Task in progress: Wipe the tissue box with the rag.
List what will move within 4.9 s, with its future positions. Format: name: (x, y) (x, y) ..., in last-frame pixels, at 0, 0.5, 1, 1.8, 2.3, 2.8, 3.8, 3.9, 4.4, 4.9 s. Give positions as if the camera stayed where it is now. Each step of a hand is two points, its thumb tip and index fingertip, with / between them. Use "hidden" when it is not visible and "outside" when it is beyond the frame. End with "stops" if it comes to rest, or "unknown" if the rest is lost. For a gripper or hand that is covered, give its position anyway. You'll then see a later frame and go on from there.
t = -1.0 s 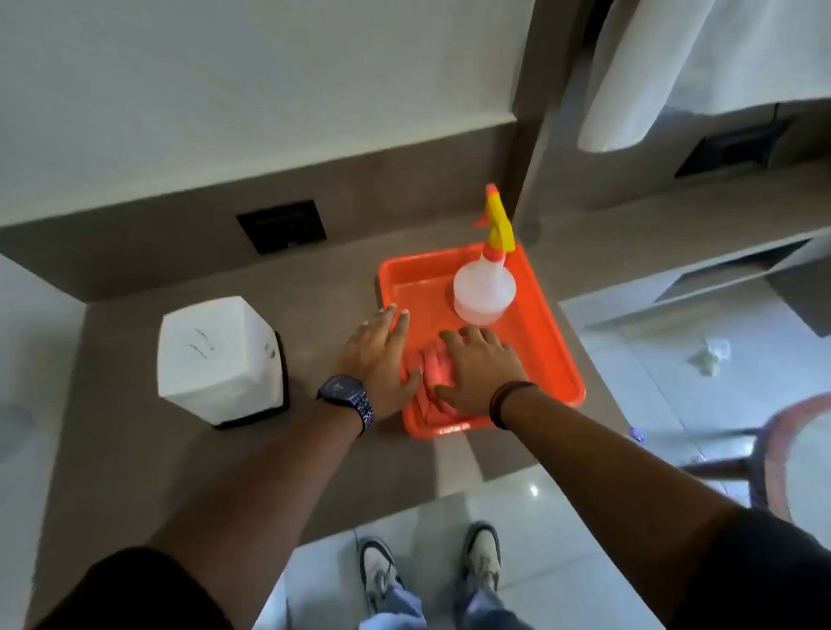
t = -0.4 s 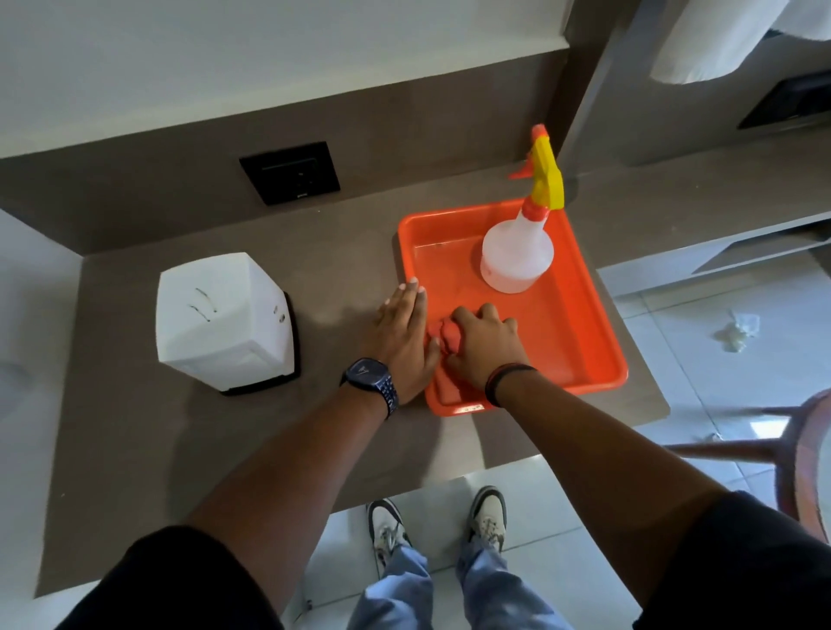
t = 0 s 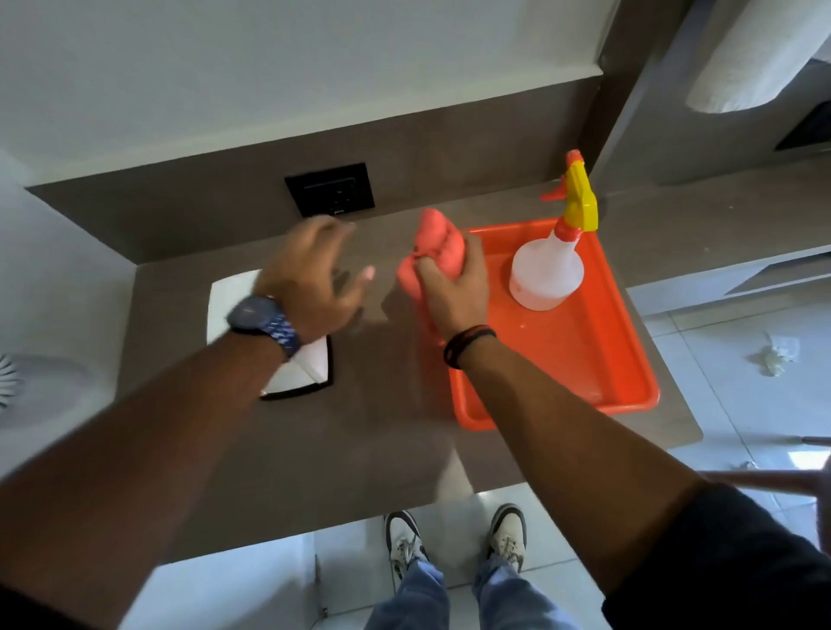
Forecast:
pink-red rag: (432, 249) (309, 312) (304, 309) (307, 292) (303, 301) (301, 295) (312, 327) (314, 335) (235, 289) (257, 279)
left hand: (368, 266)/(348, 226) (283, 378)/(261, 260) (286, 373)/(265, 267) (283, 377)/(268, 269) (286, 368)/(258, 265) (285, 371)/(258, 267) (290, 369)/(259, 264) (292, 368)/(261, 264) (271, 371)/(212, 257) (269, 361)/(231, 250)
right hand: (419, 266)/(435, 240) (305, 273)/(303, 271) (310, 294)/(306, 282) (309, 273)/(305, 286) (295, 271)/(289, 282) (294, 267)/(291, 288) (309, 288)/(305, 313) (313, 293)/(308, 315) (218, 289)/(240, 276) (245, 289)/(255, 269)

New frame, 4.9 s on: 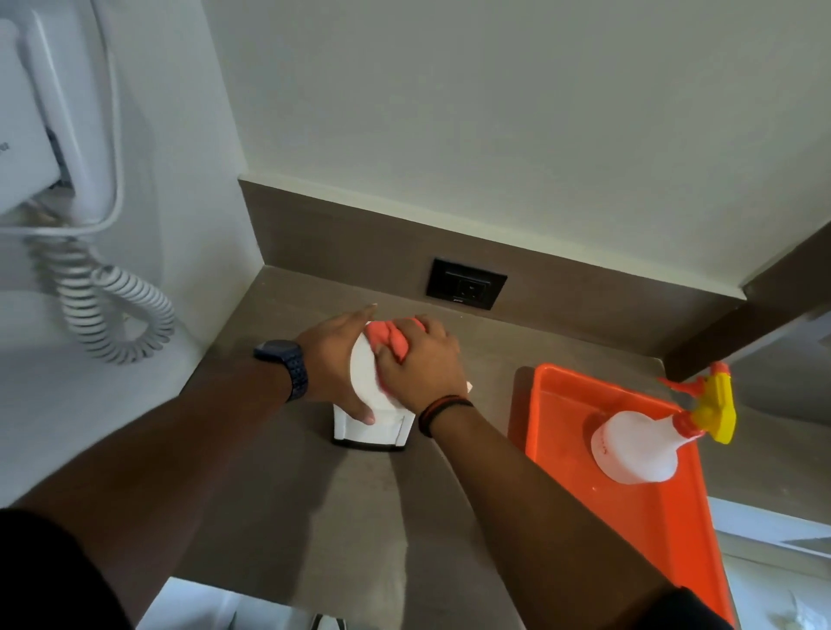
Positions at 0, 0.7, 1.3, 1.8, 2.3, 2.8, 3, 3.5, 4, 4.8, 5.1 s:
pink-red rag: (392, 338) (395, 331) (469, 342) (509, 361) (440, 408) (419, 384) (402, 419) (413, 396) (418, 381) (401, 415) (419, 381)
white tissue box: (374, 391) (379, 393) (408, 388) (406, 384) (383, 393) (378, 386) stops
left hand: (377, 420)/(381, 303) (389, 421)/(390, 327) (450, 416)/(374, 338) (439, 393)/(400, 331) (369, 441)/(408, 325) (373, 428)/(404, 326) stops
right hand: (382, 343)/(391, 327) (390, 327)/(398, 321) (462, 338)/(466, 332) (500, 354)/(510, 341) (442, 385)/(450, 376) (435, 347)/(412, 353) (427, 383)/(403, 385) (430, 362)/(417, 373) (432, 344)/(422, 345) (425, 378)/(409, 382) (432, 341)/(421, 346)

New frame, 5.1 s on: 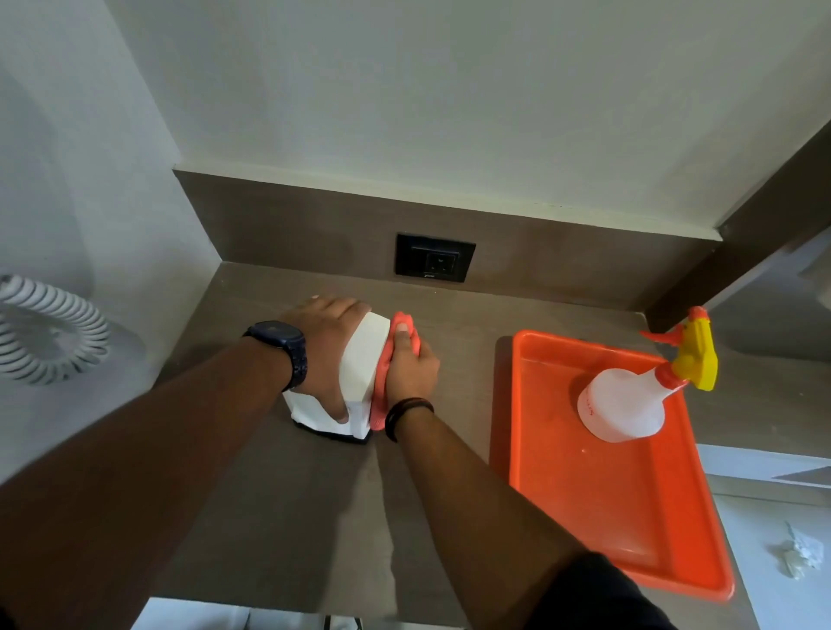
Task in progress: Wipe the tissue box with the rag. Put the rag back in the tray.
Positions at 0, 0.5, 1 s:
pink-red rag: (391, 364) (380, 410) (556, 395)
left hand: (348, 421)/(364, 310) (353, 428)/(362, 314) (539, 487)/(522, 346)
right hand: (399, 320)/(390, 327) (397, 362)/(385, 375) (555, 386)/(557, 387)

